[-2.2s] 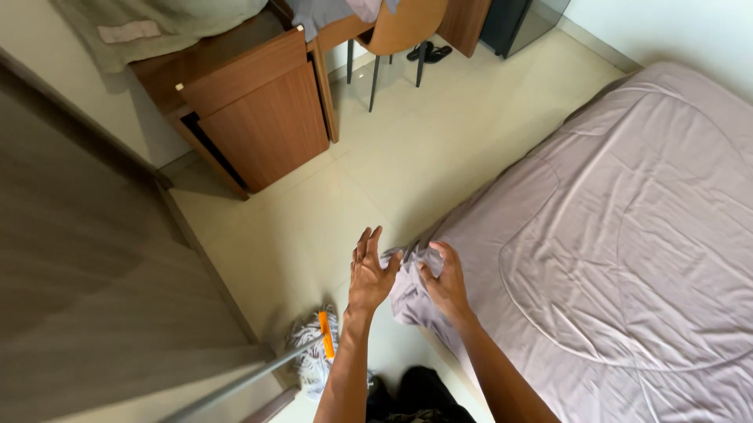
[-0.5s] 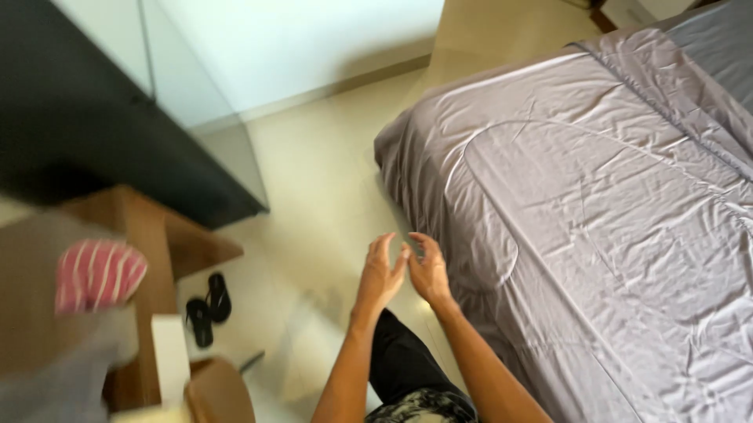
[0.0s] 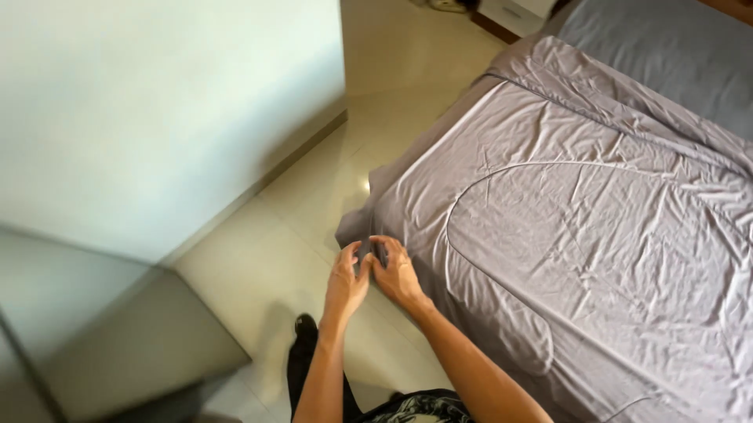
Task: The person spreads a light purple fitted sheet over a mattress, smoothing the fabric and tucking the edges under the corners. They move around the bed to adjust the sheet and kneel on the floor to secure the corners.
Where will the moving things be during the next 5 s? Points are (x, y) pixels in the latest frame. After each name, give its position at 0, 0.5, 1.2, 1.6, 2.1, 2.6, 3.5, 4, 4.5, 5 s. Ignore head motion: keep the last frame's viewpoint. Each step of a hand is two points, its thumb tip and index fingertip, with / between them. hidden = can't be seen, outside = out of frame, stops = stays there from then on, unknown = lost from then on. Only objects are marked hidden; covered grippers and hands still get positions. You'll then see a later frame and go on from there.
light purple quilted sheet: (600, 241) (600, 241) (600, 241) (600, 241) (600, 241) (569, 99) (578, 64) (576, 72) (580, 58) (573, 62)
left hand: (368, 256)/(355, 241) (365, 113)/(368, 108) (452, 10)/(455, 10) (501, 11)/(504, 14) (535, 54)/(533, 56) (524, 60)/(521, 56) (558, 35)/(562, 36) (551, 38)/(550, 39) (568, 8)/(567, 9) (545, 25)/(546, 26)
right hand: (372, 257)/(373, 238) (371, 123)/(379, 107) (452, 12)/(465, 2) (500, 9)/(513, 8) (539, 55)/(547, 63) (537, 68)/(546, 80) (545, 43)/(546, 58) (530, 49)/(539, 57) (536, 32)/(539, 38) (550, 36)/(547, 43)

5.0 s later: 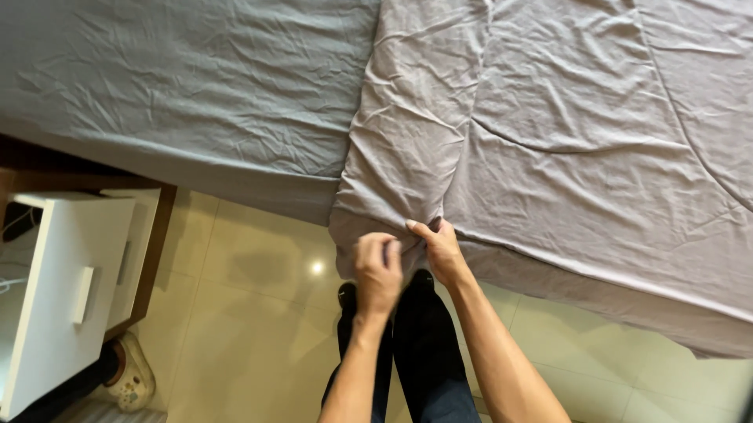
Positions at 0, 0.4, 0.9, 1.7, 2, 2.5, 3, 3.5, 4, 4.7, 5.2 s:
light purple quilted sheet: (553, 153) (522, 157) (508, 162) (515, 174) (517, 182) (516, 186) (509, 178) (510, 175) (492, 168) (491, 152) (521, 159)
left hand: (398, 244)/(394, 239) (344, 224)/(334, 219) (332, 247)/(322, 245) (321, 250)/(321, 258) (356, 280)/(358, 295) (342, 312)/(335, 301) (361, 321)/(362, 315) (348, 305)/(342, 304) (341, 225)/(311, 212) (331, 255)/(326, 243) (347, 297)/(331, 272)
right hand: (412, 219)/(410, 215) (395, 247)/(394, 229) (382, 259)/(382, 254) (428, 282)/(419, 285) (418, 298)/(412, 289) (430, 294)/(424, 280) (402, 266)/(395, 269) (406, 272)/(406, 264) (384, 279)/(384, 256) (383, 295)/(388, 273) (379, 317)/(383, 301)

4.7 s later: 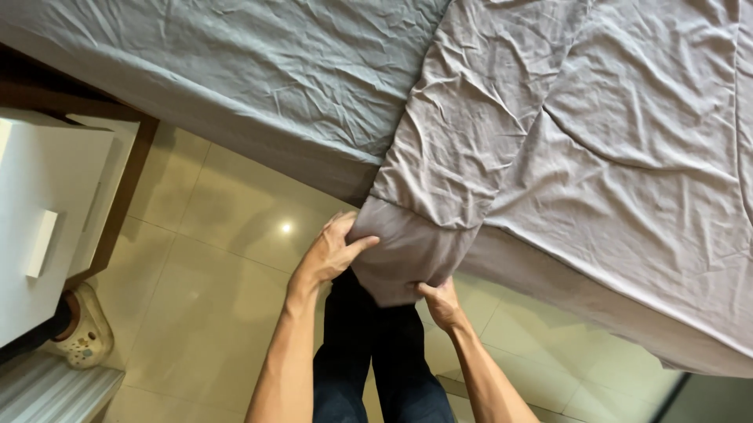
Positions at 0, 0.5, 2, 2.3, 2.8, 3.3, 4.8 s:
light purple quilted sheet: (576, 153) (581, 162) (669, 76) (678, 69) (678, 61) (671, 106) (677, 119)
left hand: (377, 240)/(369, 223) (365, 279)/(348, 250) (512, 140)/(501, 139) (466, 45)/(434, 54) (442, 105)/(426, 102) (406, 157)/(387, 155) (365, 238)/(362, 228)
right hand: (412, 285)/(415, 260) (399, 305)/(400, 287) (498, 125)/(494, 141) (501, 115)/(486, 129) (480, 142)/(474, 147) (464, 177)/(471, 176) (433, 251)/(432, 243)

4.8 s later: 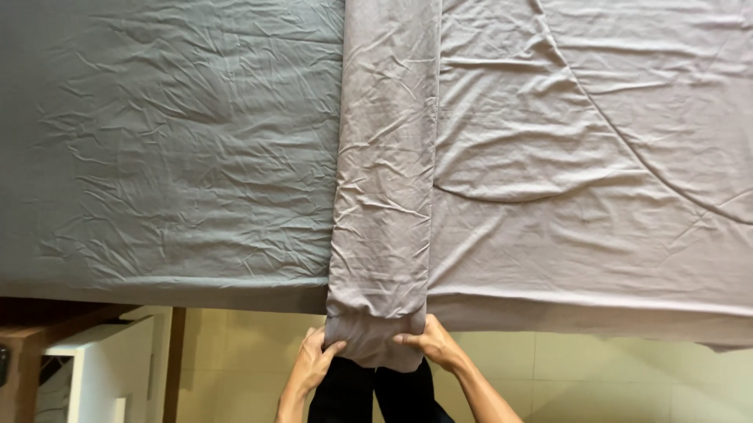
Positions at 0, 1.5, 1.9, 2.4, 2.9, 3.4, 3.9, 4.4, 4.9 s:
light purple quilted sheet: (541, 165) (565, 22) stops
left hand: (342, 343)/(340, 333) (659, 345)/(645, 339) outside outside outside outside outside outside outside
right hand: (395, 337)/(398, 327) outside/(694, 414) outside outside outside outside outside outside outside

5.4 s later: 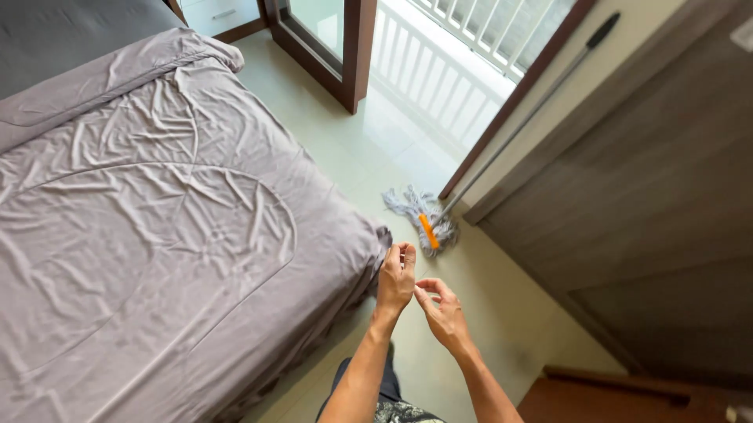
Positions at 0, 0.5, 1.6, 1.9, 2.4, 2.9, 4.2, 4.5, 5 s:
light purple quilted sheet: (141, 229) (141, 229) (141, 229) (141, 229) (141, 229) (183, 202) (191, 138) (191, 144) (185, 138)
left hand: (411, 247)/(410, 248) (422, 136)/(414, 138) (246, 6)/(246, 19) (209, 16)/(213, 27) (189, 54)/(192, 62) (169, 74)/(177, 88) (224, 56)/(230, 62) (236, 67)/(238, 75) (223, 67)/(226, 68)
right hand: (418, 290)/(420, 287) (444, 165)/(440, 165) outside/(280, 1) outside outside (153, 18)/(147, 24) (194, 31)/(193, 38) (197, 33)/(197, 40) (207, 29)/(208, 32)

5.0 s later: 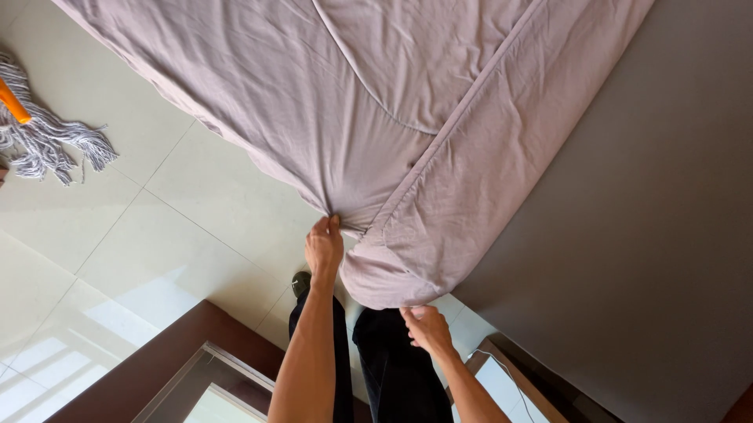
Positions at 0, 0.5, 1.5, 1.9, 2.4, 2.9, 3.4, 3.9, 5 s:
light purple quilted sheet: (382, 100) (384, 92) (348, 19) outside outside outside outside outside outside
left hand: (335, 216)/(338, 228) (300, 173)/(301, 191) (246, 137)/(253, 158) (191, 91)/(202, 117) (134, 34)/(141, 65) (80, 5)/(94, 34) (81, 40)/(92, 54) outside outside
right hand: (403, 306)/(409, 313) (334, 243)/(347, 213) (307, 188)/(312, 168) (250, 141)/(254, 103) (172, 67)/(171, 25) (95, 45)/outside (116, 33)/(116, 36) outside outside

